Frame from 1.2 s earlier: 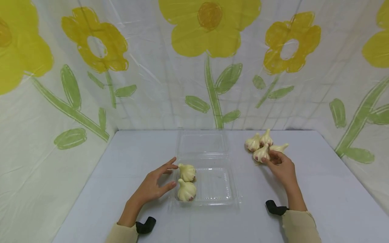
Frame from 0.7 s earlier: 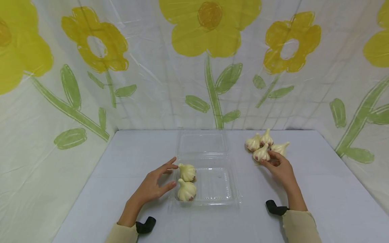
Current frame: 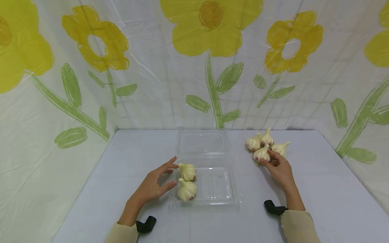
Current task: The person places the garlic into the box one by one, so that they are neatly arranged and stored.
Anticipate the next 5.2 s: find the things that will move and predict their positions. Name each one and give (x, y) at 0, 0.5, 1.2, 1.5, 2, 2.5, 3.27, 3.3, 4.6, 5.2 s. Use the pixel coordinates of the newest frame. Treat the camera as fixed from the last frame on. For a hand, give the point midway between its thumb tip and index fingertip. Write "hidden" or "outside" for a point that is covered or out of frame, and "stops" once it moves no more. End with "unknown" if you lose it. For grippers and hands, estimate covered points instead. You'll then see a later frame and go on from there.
white garlic bulb: (261, 155) (261, 154) (260, 148) (256, 147) (241, 149) (227, 156) (210, 168) (210, 168) (206, 173) (205, 171)
right hand: (262, 154) (262, 154) (261, 149) (256, 148) (242, 151) (228, 157) (210, 168) (209, 169) (205, 174) (205, 171)

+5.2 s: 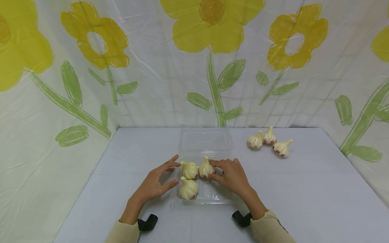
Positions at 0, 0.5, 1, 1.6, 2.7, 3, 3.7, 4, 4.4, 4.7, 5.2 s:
right hand: (207, 170) (208, 167) (211, 163) (220, 157) (255, 146) (267, 146) (283, 148) (286, 150) (284, 151) (282, 149) (280, 147)

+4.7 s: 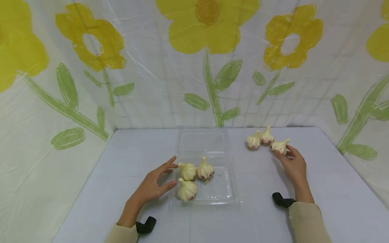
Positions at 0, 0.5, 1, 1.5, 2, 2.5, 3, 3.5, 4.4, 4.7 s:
white garlic bulb: (280, 147) (278, 147) (277, 149) (271, 148) (262, 147) (253, 147) (242, 151) (227, 159) (209, 180) (208, 184)
right hand: (280, 148) (277, 147) (277, 149) (270, 148) (262, 148) (254, 149) (243, 151) (228, 159) (209, 181) (208, 185)

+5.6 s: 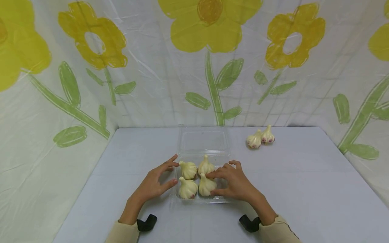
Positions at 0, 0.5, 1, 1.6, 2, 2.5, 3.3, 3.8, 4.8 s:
right hand: (206, 185) (206, 185) (207, 183) (223, 160) (232, 156) (245, 153) (254, 150) (256, 143) (253, 140)

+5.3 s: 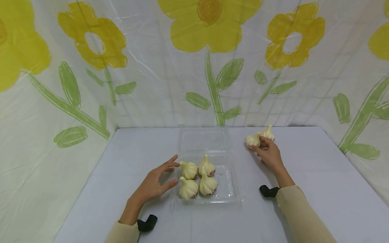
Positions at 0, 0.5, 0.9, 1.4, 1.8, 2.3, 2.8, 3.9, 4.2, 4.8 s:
white garlic bulb: (253, 140) (252, 142) (252, 144) (249, 147) (248, 147) (243, 147) (234, 151) (223, 167) stops
right hand: (253, 141) (253, 141) (253, 144) (251, 147) (250, 148) (245, 149) (236, 153) (222, 168) stops

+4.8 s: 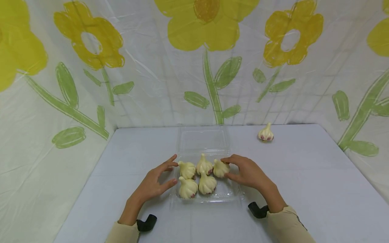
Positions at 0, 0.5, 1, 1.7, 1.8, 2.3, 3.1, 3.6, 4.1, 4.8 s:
right hand: (221, 169) (221, 168) (223, 166) (236, 155) (240, 154) (250, 153) (269, 144) (270, 137) (266, 133) (264, 133)

